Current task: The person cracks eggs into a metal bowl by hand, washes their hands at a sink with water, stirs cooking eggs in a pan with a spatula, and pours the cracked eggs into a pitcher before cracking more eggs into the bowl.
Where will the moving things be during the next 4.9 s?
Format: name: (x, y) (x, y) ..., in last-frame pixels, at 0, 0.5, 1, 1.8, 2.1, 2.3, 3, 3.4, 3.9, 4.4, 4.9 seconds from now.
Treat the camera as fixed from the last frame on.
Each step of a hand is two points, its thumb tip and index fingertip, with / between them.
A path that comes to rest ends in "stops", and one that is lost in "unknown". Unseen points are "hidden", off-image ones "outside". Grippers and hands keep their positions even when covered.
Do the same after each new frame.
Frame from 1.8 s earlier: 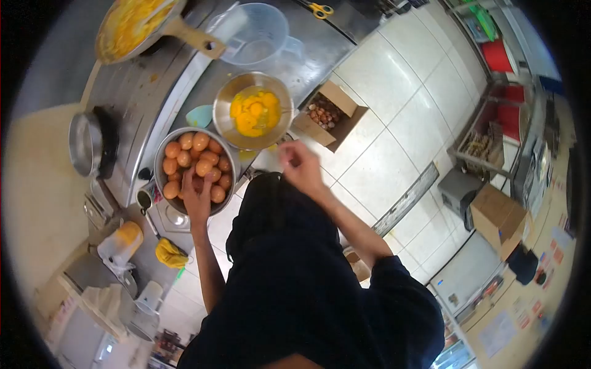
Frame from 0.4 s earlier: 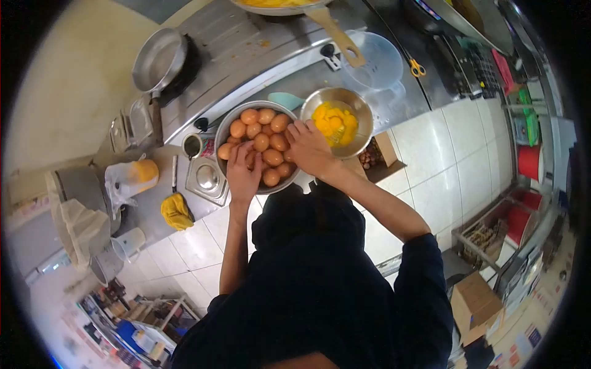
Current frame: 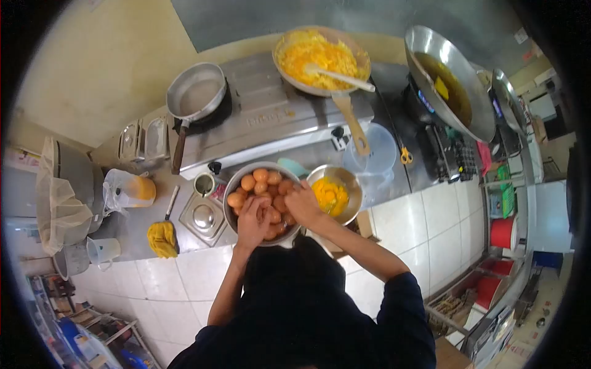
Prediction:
white spatula: (339, 77) (322, 69) (333, 79) (337, 65) (348, 81) (345, 57) (329, 72) (319, 58) (326, 38) (315, 67) (330, 80)
left hand: (269, 209)/(266, 199) (352, 115)/(360, 124) (331, 111)/(342, 125) (314, 117)/(329, 121) (313, 118)/(330, 120) (312, 117)/(329, 123) (312, 118)/(329, 125) (312, 118)/(329, 127) (312, 120)/(329, 130) (315, 120)/(329, 131) (297, 134)/(317, 143)
right hand: (293, 203)/(295, 202) (341, 74)/(344, 68) (354, 79)/(356, 77) (354, 66)/(359, 67) (365, 84)/(368, 82) (357, 68)/(358, 64) (353, 71)/(341, 65) (342, 67)/(330, 59) (343, 43)/(340, 40) (340, 74)/(332, 69) (352, 213)/(352, 212)

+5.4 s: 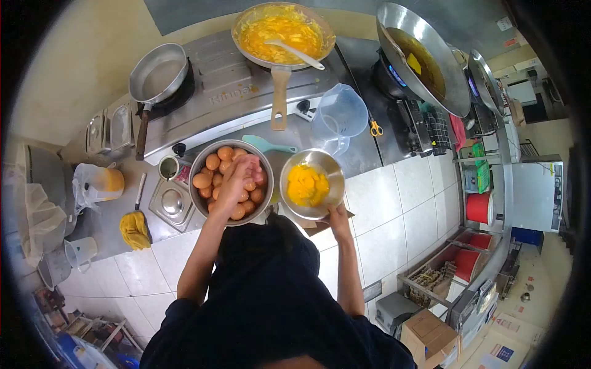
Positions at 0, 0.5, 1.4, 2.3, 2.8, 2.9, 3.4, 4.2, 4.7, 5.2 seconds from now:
small steel mixing bowl: (312, 184) (388, 141) (363, 104) (303, 178) (301, 173) stops
brown egg: hidden hidden hidden hidden (239, 181) (232, 182) (205, 183) (286, 162) (291, 157) (288, 156)
brown egg: hidden hidden hidden hidden hidden hidden (237, 174) (306, 162) (307, 157) (302, 158)
left hand: (248, 159)/(257, 161) (271, 176)/(276, 177) (234, 188)/(226, 171) (248, 175)/(243, 170) (250, 189)/(238, 178) (245, 186)/(234, 176) (194, 175)/(211, 172) (304, 172)/(299, 155) (301, 168)/(301, 151) (294, 165)/(299, 151)
right hand: (330, 203)/(330, 195) (405, 167)/(402, 159) (372, 137)/(394, 120) (314, 203)/(317, 197) (272, 194)/(265, 179) (252, 190)/(241, 173) (235, 183)/(236, 166) (306, 172)/(309, 150) (311, 167)/(309, 148) (316, 166)/(311, 153)

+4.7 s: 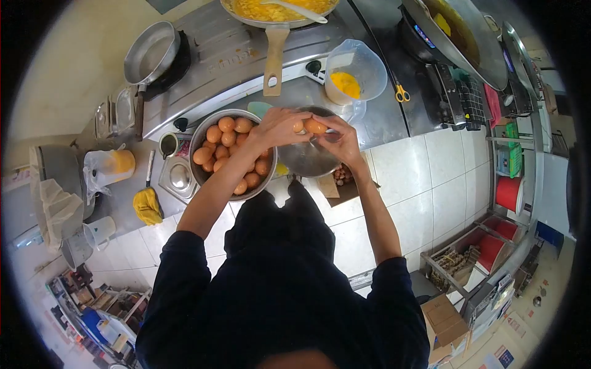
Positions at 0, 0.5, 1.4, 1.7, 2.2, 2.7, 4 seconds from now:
brown egg: (297, 125) (293, 124) hidden hidden (247, 161) (299, 143) (243, 157)
brown egg: hidden hidden hidden hidden (269, 151) (313, 140) hidden
left hand: (309, 138)/(310, 118) (300, 134)/(306, 118) (261, 166)/(258, 156) (261, 175)/(263, 163) (244, 145)/(261, 147) (298, 124)/(313, 120) (256, 163)/(254, 152)
right hand: (319, 137)/(316, 115) (326, 135)/(318, 120) (362, 181)/(378, 169) (312, 176)/(316, 159) (264, 165)/(270, 141) (307, 152)/(322, 132) (369, 190)/(391, 176)

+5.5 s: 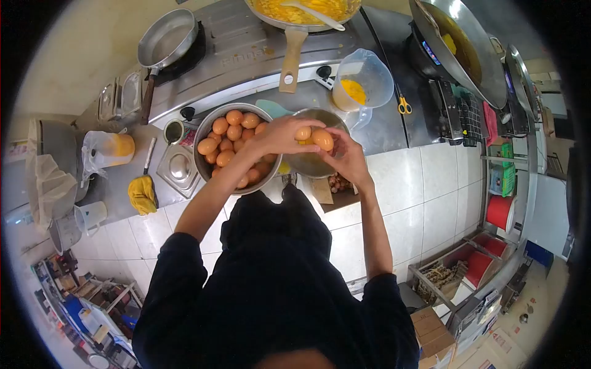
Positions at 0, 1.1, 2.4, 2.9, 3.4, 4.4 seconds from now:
brown egg: (302, 133) (292, 155) (239, 151) (300, 134) (301, 128) hidden
brown egg: (322, 139) (366, 178) hidden hidden hidden hidden
brown egg: hidden hidden (267, 147) (319, 135) (318, 132) hidden
left hand: (317, 147)/(322, 126) (309, 162)/(310, 151) (235, 143)/(250, 135) (304, 134)/(312, 123) (312, 140)/(313, 123) (271, 156)/(264, 143)
right hand: (321, 151)/(327, 129) (362, 183)/(376, 170) (261, 162)/(263, 139) (314, 147)/(323, 125) (322, 144)/(322, 123) (362, 183)/(381, 168)

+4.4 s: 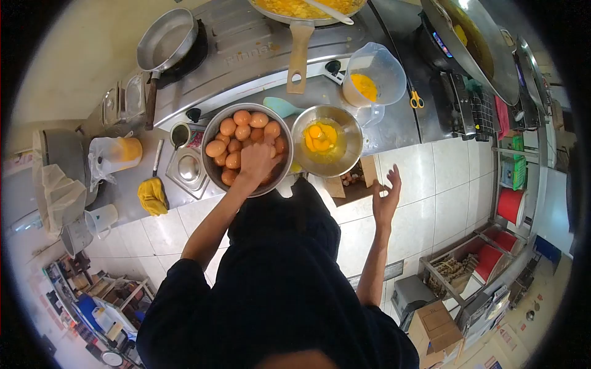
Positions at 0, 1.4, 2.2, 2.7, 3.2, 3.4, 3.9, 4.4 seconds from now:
brown egg: hidden (310, 135) (326, 132) (293, 144) (262, 155) (261, 159) (308, 142) (322, 131)
brown egg: hidden hidden hidden hidden (273, 148) (281, 148) (324, 140) (343, 139)
left hand: (281, 156)/(273, 143) (326, 141)/(332, 125) (338, 147)/(337, 132) (278, 161)/(277, 157) (275, 161)/(271, 144) (285, 164)/(278, 132) (304, 125)/(319, 123) (339, 144)/(333, 128)
right hand: (375, 182)/(394, 166) (330, 146)/(343, 126) (340, 149)/(347, 126) (363, 192)/(382, 174) (328, 174)/(333, 156) (288, 160)/(292, 137) (324, 154)/(330, 136) (340, 151)/(343, 128)

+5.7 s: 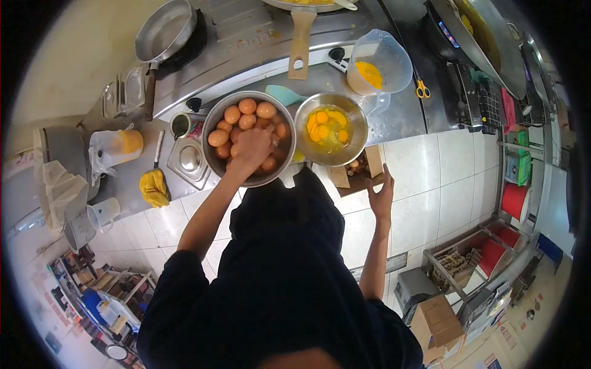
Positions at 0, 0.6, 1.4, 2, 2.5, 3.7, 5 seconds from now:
brown egg: hidden (253, 148) (313, 126) (315, 121) (262, 132) (244, 153) (323, 121)
brown egg: hidden (270, 137) (334, 124) (331, 123) (381, 163) hidden hidden
brown egg: hidden hidden hidden hidden hidden (264, 142) (340, 123)
left hand: (277, 142)/(273, 125) (275, 149)/(267, 122) (322, 125)/(329, 110) (326, 134)/(327, 112) (285, 139)/(284, 125) (261, 152)/(260, 130) (333, 135)/(334, 114)
right hand: (368, 181)/(385, 164) (277, 150)/(279, 128) (327, 139)/(337, 111) (345, 136)/(339, 113) (374, 170)/(393, 153) (268, 155)/(263, 131) (342, 137)/(342, 113)

